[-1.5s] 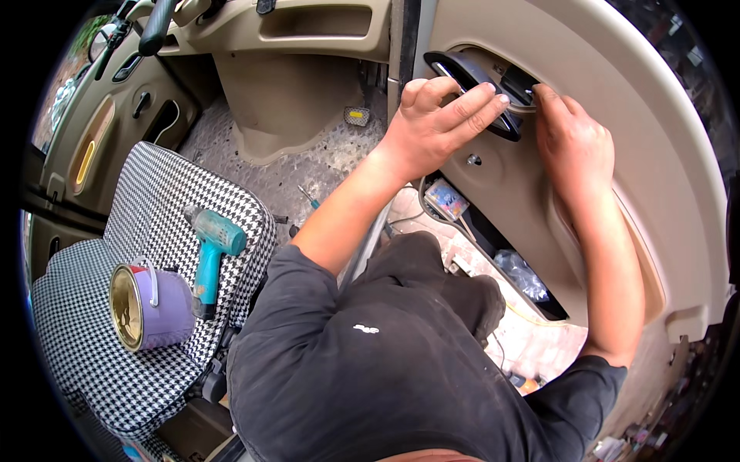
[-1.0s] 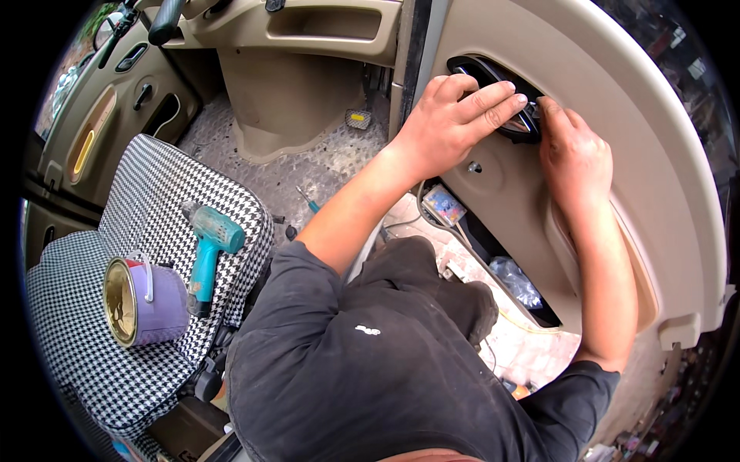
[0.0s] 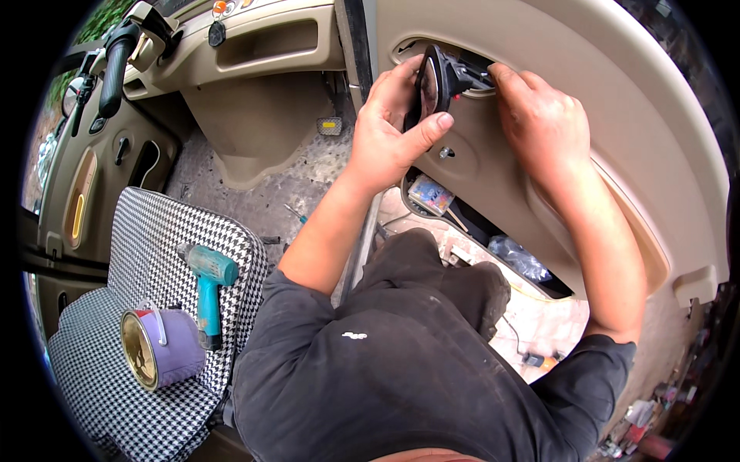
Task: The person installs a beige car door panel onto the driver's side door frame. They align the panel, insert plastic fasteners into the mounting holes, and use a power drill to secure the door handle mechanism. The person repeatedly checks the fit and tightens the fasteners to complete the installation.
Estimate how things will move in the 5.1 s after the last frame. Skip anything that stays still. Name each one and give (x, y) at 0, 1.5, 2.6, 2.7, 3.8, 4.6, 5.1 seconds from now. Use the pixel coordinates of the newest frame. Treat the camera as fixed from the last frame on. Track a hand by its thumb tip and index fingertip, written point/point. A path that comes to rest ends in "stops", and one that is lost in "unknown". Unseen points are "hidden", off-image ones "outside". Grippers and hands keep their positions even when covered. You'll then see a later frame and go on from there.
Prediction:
black and chrome door handle assembly: (437, 85) (449, 98) (456, 88) (456, 88) (449, 98) (450, 96) (452, 103)
left hand: (451, 120)/(423, 60) (454, 114)/(470, 117) (451, 104)/(468, 99) (451, 103)/(467, 98) (451, 114)/(469, 110) (448, 113)/(467, 106) (449, 118)/(469, 112)
right hand: (509, 97)/(499, 71) (506, 104)/(499, 82) (504, 109)/(499, 88) (504, 109)/(500, 88) (501, 119)/(499, 106) stops

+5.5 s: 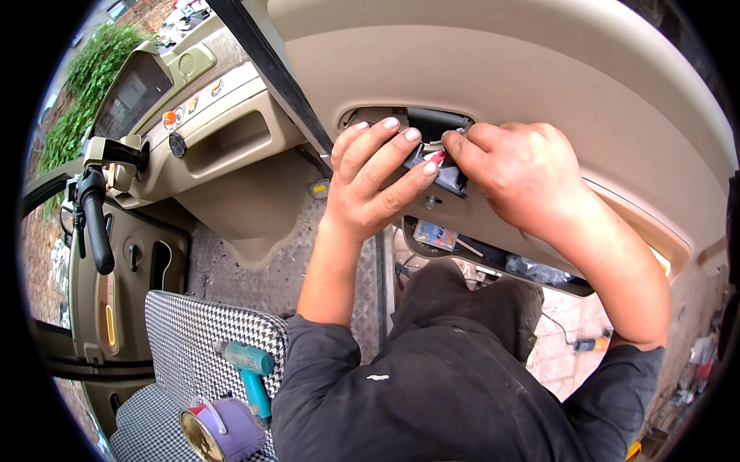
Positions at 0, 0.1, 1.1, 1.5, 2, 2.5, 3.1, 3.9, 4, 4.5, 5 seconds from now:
black and chrome door handle assembly: (416, 159) (417, 160) (405, 165) (398, 163) (405, 159) (408, 158) (411, 156) (425, 155) (423, 153) (416, 156) (421, 163)
left hand: (421, 172)/(435, 166) (421, 175)/(437, 166) (425, 184)/(447, 178) (427, 185)/(445, 178) (425, 178)/(447, 177) (424, 176)/(443, 175) (422, 167)/(435, 166) (428, 163)/(441, 161) (426, 162)/(439, 159) (427, 162)/(432, 165) (421, 168)/(425, 164)
right hand: (479, 165)/(460, 142) (476, 166)/(467, 149) (489, 179)/(463, 147) (460, 160)/(470, 156) (461, 154)/(474, 151) (474, 164)/(458, 152) (471, 164)/(453, 147) (465, 154)/(450, 145) (467, 151)/(453, 140) (474, 154)/(460, 141) (484, 157)/(465, 137)

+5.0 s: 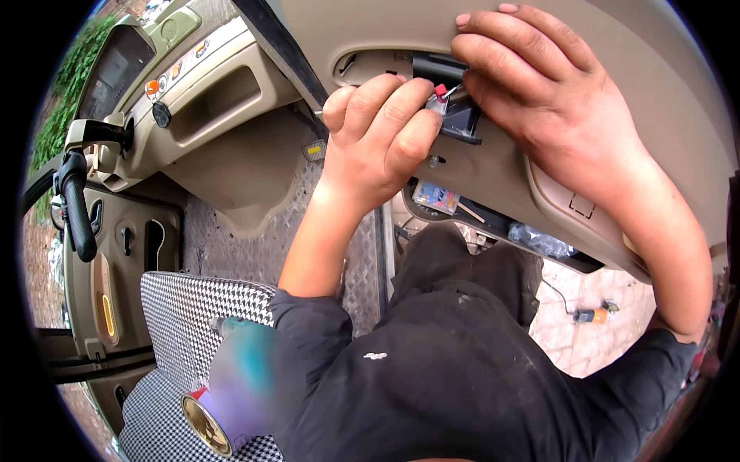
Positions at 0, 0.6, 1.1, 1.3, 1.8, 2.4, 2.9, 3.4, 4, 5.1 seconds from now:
black and chrome door handle assembly: (428, 113) (423, 117) (433, 122) (441, 124) (447, 125) (420, 106) (420, 100) (426, 107) (422, 99) (425, 81)
left hand: (427, 120)/(434, 113) (414, 117)/(425, 87) (420, 119)/(434, 85) (422, 115)/(438, 83) (409, 114)/(438, 86) (436, 124)/(421, 76) (448, 126)/(413, 87) (445, 119)/(428, 85) (436, 112)/(424, 79) (452, 109)/(428, 44)
right hand: (499, 108)/(479, 85) (502, 122)/(482, 99) (506, 122)/(485, 99) (506, 117)/(489, 97) (520, 134)/(503, 117) (518, 135)/(490, 109) (495, 117)/(472, 94) (495, 108)/(472, 79) (500, 105)/(475, 78) (520, 86)/(503, 62)

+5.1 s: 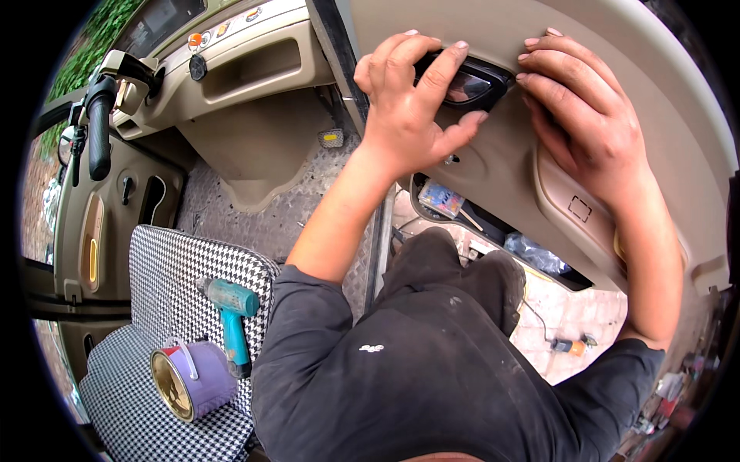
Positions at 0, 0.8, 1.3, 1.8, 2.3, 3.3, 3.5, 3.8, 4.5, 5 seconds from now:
black and chrome door handle assembly: (458, 83) (444, 74) (447, 68) (455, 71) (444, 73) (441, 74) (440, 75) (447, 76) (455, 73) (391, 62)
beige car door panel: (567, 156) (567, 156) (567, 156) (567, 156) (567, 156) (567, 156) (567, 156) (567, 156) (550, 154) (570, 160)
left hand: (476, 113)/(468, 51) (445, 97)/(468, 60) (453, 92)/(489, 66) (418, 73)/(445, 43) (391, 67)/(407, 49) (399, 63)/(390, 56) (403, 65)/(383, 58) (411, 67)/(358, 46) (382, 55)/(384, 44) (287, 91)/(343, 109)
right hand: (539, 98)/(528, 74) (529, 98)/(528, 80) (529, 99)/(526, 79) (529, 101)/(526, 83) (530, 105)/(515, 75) (525, 108)/(504, 77) (518, 103)/(491, 71) (521, 110)/(495, 79) (531, 182)/(537, 130) (519, 163)/(510, 110)

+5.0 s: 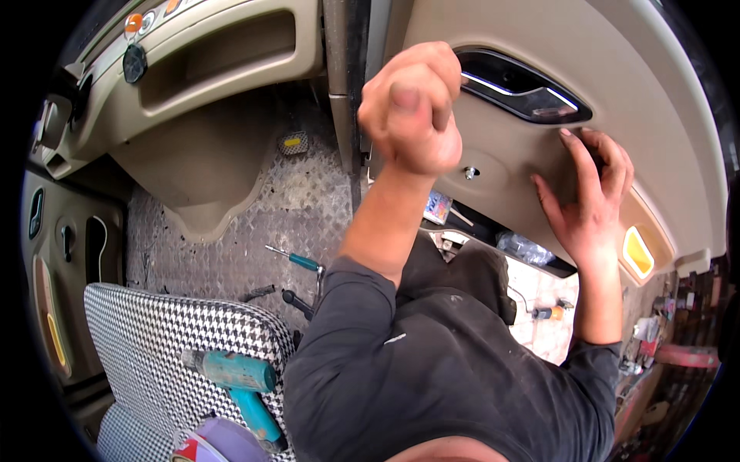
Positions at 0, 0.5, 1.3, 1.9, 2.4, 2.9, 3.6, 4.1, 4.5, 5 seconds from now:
beige car door panel: (572, 167) (571, 171) (570, 168) (568, 162) (560, 157) (568, 154) (561, 158) (566, 154) (559, 153) (555, 144)
left hand: (343, 91)/(401, 124) (455, 76)/(406, 29) (480, 76)/(421, 39) (525, 114)/(394, 23) (503, 133)/(397, 49) (504, 124)/(419, 63) (510, 132)/(433, 69) (513, 179)/(495, 123) (504, 192)/(482, 139) (497, 211)/(491, 162)
right hand: (551, 182)/(564, 139) (541, 171)/(582, 126) (517, 152)/(546, 90) (548, 164)/(591, 110) (578, 206)/(592, 192) (534, 229)/(541, 219) (508, 216)/(507, 203) (502, 228)/(503, 216) (512, 255)/(518, 242) (577, 276)/(600, 285)

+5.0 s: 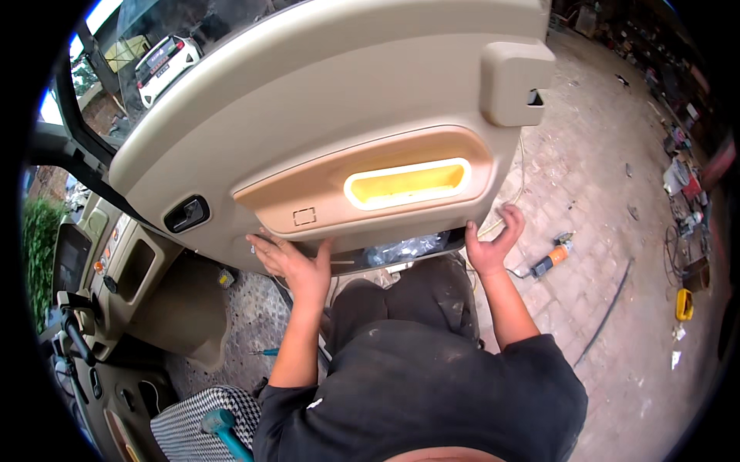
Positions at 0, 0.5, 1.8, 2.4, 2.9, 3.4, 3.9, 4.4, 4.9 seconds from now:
beige car door panel: (347, 144) (329, 129) (324, 141) (334, 139) (345, 127) (352, 109) (327, 133) (335, 136) (330, 143)
left hand: (328, 241)/(260, 228) (313, 230)/(253, 221) (333, 225)/(275, 261) (309, 263)/(301, 273) (312, 257)/(302, 269) (318, 249)/(303, 268) stops
right hand: (469, 222)/(501, 207) (458, 186)/(466, 144) (504, 162)/(491, 146) (519, 140)/(506, 116) (534, 114)/(523, 106) (549, 98)/(552, 93) (522, 106)/(507, 97) (527, 109)/(516, 100) (519, 117)/(506, 107)

